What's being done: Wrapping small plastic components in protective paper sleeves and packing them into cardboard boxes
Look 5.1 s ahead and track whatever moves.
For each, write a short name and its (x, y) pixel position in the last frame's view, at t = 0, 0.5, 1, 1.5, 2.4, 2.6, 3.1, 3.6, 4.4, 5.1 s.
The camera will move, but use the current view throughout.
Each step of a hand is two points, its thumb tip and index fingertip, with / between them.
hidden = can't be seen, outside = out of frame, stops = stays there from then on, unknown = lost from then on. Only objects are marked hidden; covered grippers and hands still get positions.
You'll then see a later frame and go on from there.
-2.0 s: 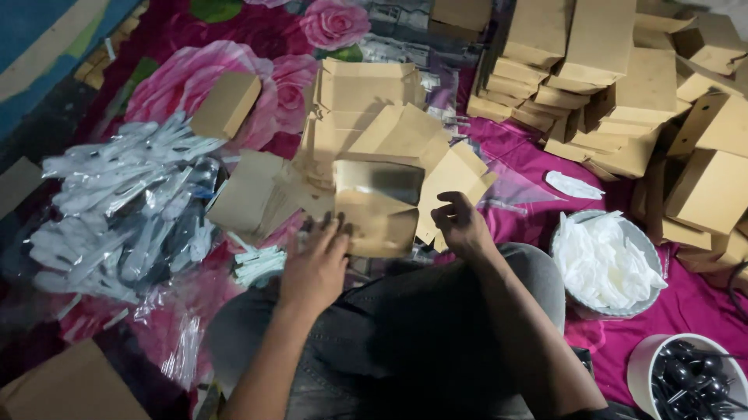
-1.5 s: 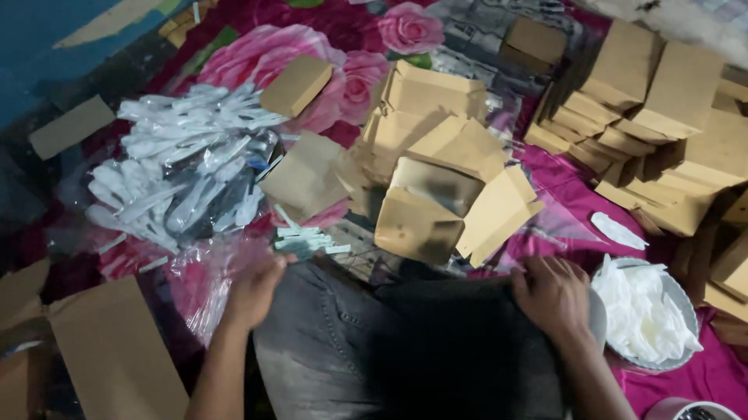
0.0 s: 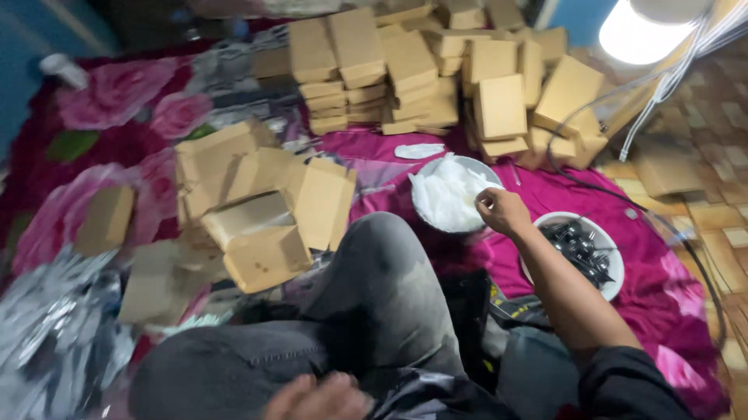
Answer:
white paper tissue: hidden (456, 204) (440, 222) (380, 293) (405, 322) (406, 327) (412, 315) (405, 306) (417, 272) (401, 269)
right hand: (479, 206)/(478, 202) (462, 199)/(460, 194) (464, 242)/(465, 238) (409, 313)/(413, 300) (416, 342)/(400, 293) (410, 326)/(406, 310) (426, 292)/(432, 290) (436, 273)/(442, 276) (444, 253)/(445, 243) (441, 246)/(440, 253)

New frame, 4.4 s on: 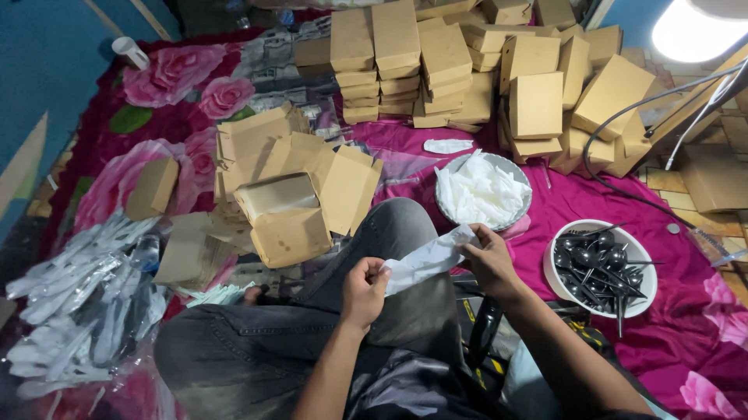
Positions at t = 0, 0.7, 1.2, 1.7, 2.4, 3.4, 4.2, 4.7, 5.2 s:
white paper tissue: (427, 260) (410, 254) (408, 261) (412, 264) (416, 271) (404, 288) (405, 281) (410, 277) (411, 276)
left hand: (388, 270)/(386, 265) (374, 251)/(367, 260) (369, 268)/(363, 258) (385, 280)/(382, 259) (405, 301)/(391, 263) (405, 306)/(387, 272) (398, 302)/(394, 280) stops
right hand: (456, 244)/(458, 234) (452, 237)/(451, 244) (453, 236)/(450, 244) (449, 240)/(448, 248) (456, 242)/(463, 232) (408, 305)/(396, 267) (406, 312)/(393, 266) (443, 273)/(437, 235) (447, 267)/(442, 236)

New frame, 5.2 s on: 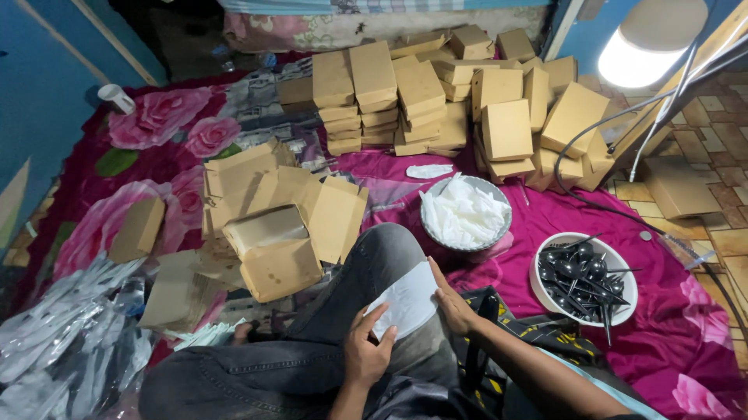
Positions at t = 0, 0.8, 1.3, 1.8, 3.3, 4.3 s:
black plastic spoon: hidden hidden hidden (562, 227) (412, 299) (413, 293)
left hand: (392, 329)/(386, 306) (394, 331)/(391, 310) (394, 331)/(393, 312) (393, 332)/(389, 307) (381, 318)/(370, 309) (395, 306)/(398, 280)
right hand: (438, 290)/(431, 260) (582, 259)/(580, 257) (559, 288)/(564, 285) (562, 238)/(563, 232) (424, 294)/(421, 297) (421, 296)/(412, 294)

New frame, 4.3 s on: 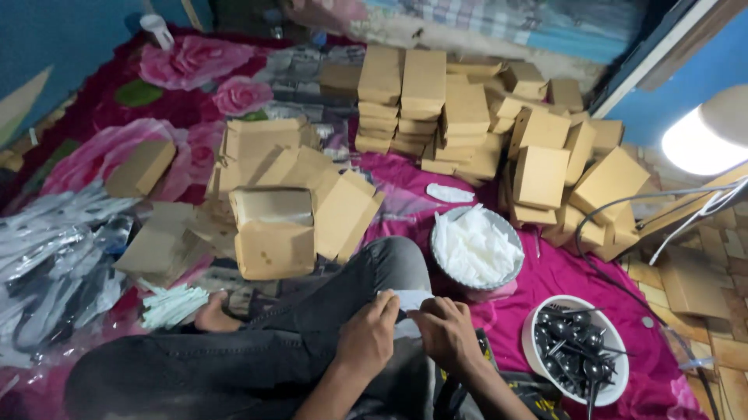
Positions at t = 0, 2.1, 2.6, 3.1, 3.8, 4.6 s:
white paper tissue: (406, 310) (395, 324) (389, 317) (395, 316) (395, 313) (395, 310)
right hand: (416, 320)/(407, 314) (412, 326)/(404, 327) (406, 324)/(401, 326) (419, 323)/(396, 316) (410, 315)/(407, 296) (413, 316)/(383, 298)

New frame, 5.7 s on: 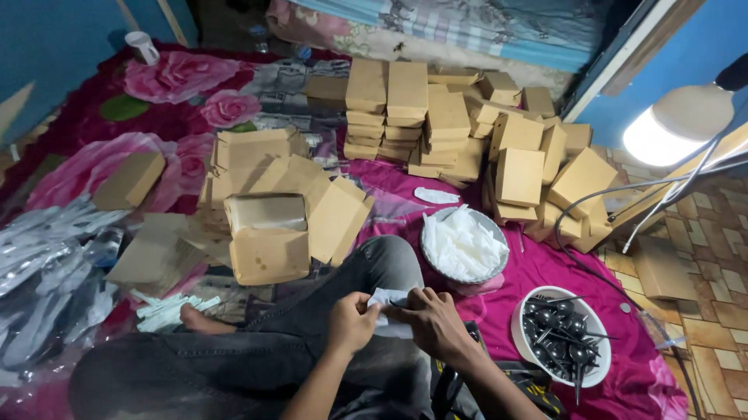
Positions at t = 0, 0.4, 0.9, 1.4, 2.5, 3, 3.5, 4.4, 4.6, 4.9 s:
white paper tissue: (392, 312) (387, 315) (345, 295) (245, 298) (238, 319) (239, 325) (239, 325) (233, 372) (238, 391) (252, 389)
black plastic spoon: (397, 312) (397, 312) (391, 314) (266, 288) (311, 341) (282, 341) (253, 331) (229, 368) (228, 387) (235, 384)
left hand: (378, 307)/(375, 307) (376, 303)/(370, 308) (347, 276)/(348, 266) (185, 266)/(187, 242) (225, 303)/(223, 279) (231, 306)/(239, 284) (175, 308)/(179, 295) (173, 390)/(165, 365) (182, 395)/(178, 370) (188, 401)/(194, 380)
right hand: (407, 319)/(379, 311) (407, 325)/(381, 313) (387, 243)/(314, 202) (323, 296)/(256, 230) (218, 353)/(226, 353) (284, 259)/(245, 276) (372, 287)/(283, 289) (281, 357)/(288, 347) (295, 367)/(283, 368) (323, 351)/(289, 356)

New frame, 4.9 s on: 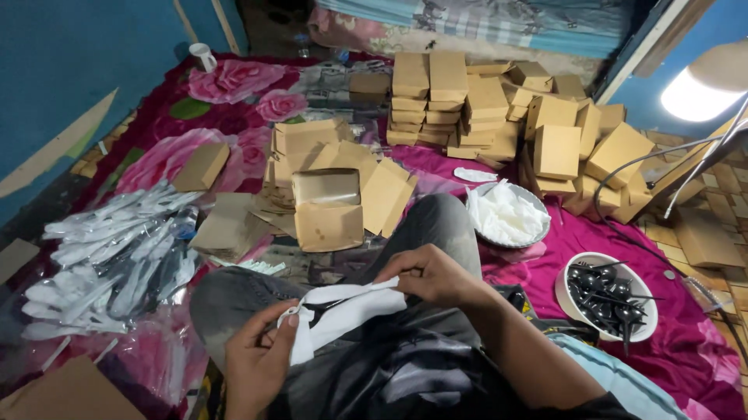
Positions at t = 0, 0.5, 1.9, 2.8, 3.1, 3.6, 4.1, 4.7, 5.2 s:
white paper tissue: (345, 310) (349, 305) (342, 303) (338, 297) (340, 295) (343, 303) (339, 311) (315, 219) (325, 219)
left hand: (293, 319)/(294, 305) (304, 322)/(304, 308) (301, 314)/(298, 305) (294, 320)/(288, 305) (308, 320)/(297, 307) (304, 320)/(306, 308) (300, 321)/(313, 320) (275, 215)/(286, 217) (132, 330)/(127, 331)
right hand: (403, 280)/(376, 283) (391, 255)/(385, 278) (372, 288)/(372, 282) (378, 281)/(369, 276) (376, 280)/(376, 268) (380, 288)/(378, 279) (374, 307)/(367, 292) (341, 225)/(333, 218) (349, 232)/(351, 241)

